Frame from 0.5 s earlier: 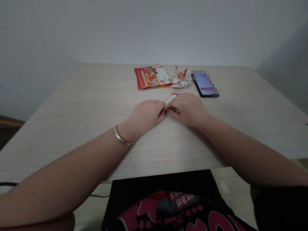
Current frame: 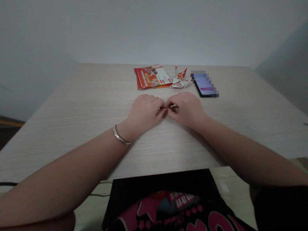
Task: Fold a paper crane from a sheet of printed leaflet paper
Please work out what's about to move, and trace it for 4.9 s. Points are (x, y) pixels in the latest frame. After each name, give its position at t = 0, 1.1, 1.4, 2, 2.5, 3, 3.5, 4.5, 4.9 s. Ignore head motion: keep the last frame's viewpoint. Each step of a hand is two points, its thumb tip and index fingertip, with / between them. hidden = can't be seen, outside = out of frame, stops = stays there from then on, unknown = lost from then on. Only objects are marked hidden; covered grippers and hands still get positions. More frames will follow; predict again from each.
folded printed leaflet sheet: (168, 107) (173, 104) (170, 107) (168, 108) (173, 106) (178, 105) (166, 109) (164, 113) (164, 112)
left hand: (164, 109)/(161, 111) (154, 108)/(152, 111) (156, 110)/(156, 111) (161, 113)/(159, 114) (152, 115)/(153, 115) (150, 112)/(150, 112) (154, 108)/(159, 103) (162, 124)/(163, 93) (157, 111)/(159, 98)
right hand: (169, 109)/(167, 110) (186, 98)/(184, 97) (175, 105)/(172, 106) (171, 107)/(168, 108) (181, 103)/(178, 105) (187, 99)/(184, 100) (179, 110)/(176, 112) (173, 116)/(166, 99) (178, 110)/(173, 110)

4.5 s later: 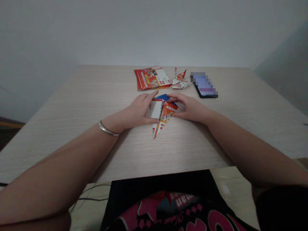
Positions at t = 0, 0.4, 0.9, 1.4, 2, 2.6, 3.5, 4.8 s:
folded printed leaflet sheet: (162, 112) (161, 111) (165, 105) (163, 108) (164, 104) (163, 101) (164, 105) (162, 105)
left hand: (159, 123)/(160, 92) (154, 110)/(156, 97) (147, 105)/(146, 107) (149, 113)/(151, 109) (146, 110)/(142, 112) (153, 106)/(144, 99) (142, 111)/(147, 103) (148, 107)/(150, 104)
right hand: (171, 115)/(163, 98) (175, 109)/(171, 109) (185, 105)/(180, 105) (179, 114)/(169, 114) (179, 110)/(178, 112) (170, 107)/(179, 106) (184, 112)/(185, 110) (179, 111)/(171, 97)

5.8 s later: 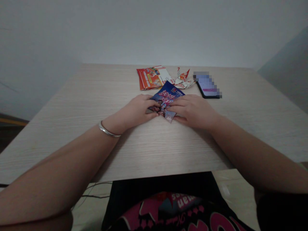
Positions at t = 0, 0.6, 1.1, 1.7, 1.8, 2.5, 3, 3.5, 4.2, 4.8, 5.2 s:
folded printed leaflet sheet: (167, 99) (169, 103) (170, 105) (174, 103) (174, 101) stops
left hand: (157, 113)/(159, 108) (159, 114)/(159, 113) (160, 116)/(161, 115) (159, 115)/(157, 116) (159, 114)/(157, 114) (161, 118)/(166, 111) (159, 122)/(163, 114) (164, 127)/(165, 112) (157, 120)/(161, 114) stops
right hand: (172, 117)/(166, 112) (178, 119)/(170, 114) (176, 115)/(171, 118) (178, 103)/(181, 106) (178, 102)/(181, 107) (177, 103)/(179, 104) (178, 102)/(180, 101) (173, 108)/(174, 100) (173, 106)/(177, 98) (178, 100)/(183, 104) (178, 101)/(181, 102)

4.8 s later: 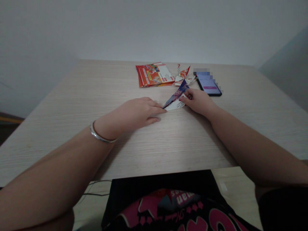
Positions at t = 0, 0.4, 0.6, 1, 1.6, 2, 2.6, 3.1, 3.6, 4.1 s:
folded printed leaflet sheet: (177, 98) (177, 98) (177, 98) (177, 98) (176, 99) (176, 97) (175, 95) (176, 95) (174, 91) (171, 94)

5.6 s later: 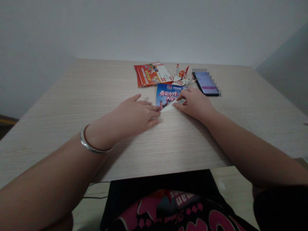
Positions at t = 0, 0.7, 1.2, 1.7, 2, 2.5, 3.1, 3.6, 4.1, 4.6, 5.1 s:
left hand: (160, 119)/(159, 117) (155, 113)/(156, 112) (158, 120)/(164, 111) (158, 121)/(164, 110) (158, 123)/(164, 109) (160, 125)/(165, 111) (161, 124)/(165, 110) (158, 121)/(157, 114) (152, 109)/(149, 111) (166, 126)/(168, 110) (170, 128)/(169, 113)
right hand: (174, 104)/(178, 101) (175, 104)/(179, 101) (176, 100)/(179, 95) (171, 101)/(175, 103) (171, 101)/(175, 101) (171, 101)/(175, 99) (172, 100)/(175, 98) (173, 100)/(176, 100) (174, 101)/(177, 100) (176, 100)/(177, 100) (175, 99)/(175, 95)

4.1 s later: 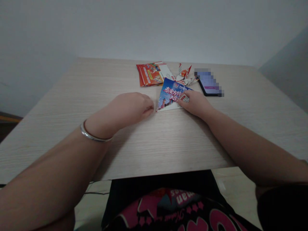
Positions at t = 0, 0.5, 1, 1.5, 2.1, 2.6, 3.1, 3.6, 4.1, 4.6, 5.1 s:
folded printed leaflet sheet: (173, 94) (172, 94) (167, 97) (167, 96) (167, 96) (169, 97) (169, 100) (167, 97) stops
left hand: (154, 108)/(151, 110) (168, 125)/(170, 109) (172, 127)/(170, 112) (170, 128)/(172, 109) (170, 127)/(173, 110) (164, 126)/(169, 114) unknown
right hand: (176, 100)/(179, 99) (178, 99)/(179, 99) (177, 98)/(177, 94) (177, 99)/(179, 100) (181, 101)/(183, 98) (191, 99)/(186, 97) (193, 99)/(187, 97) (172, 108)/(169, 110) (170, 105)/(165, 105) (171, 107)/(168, 107) (178, 103)/(175, 103)

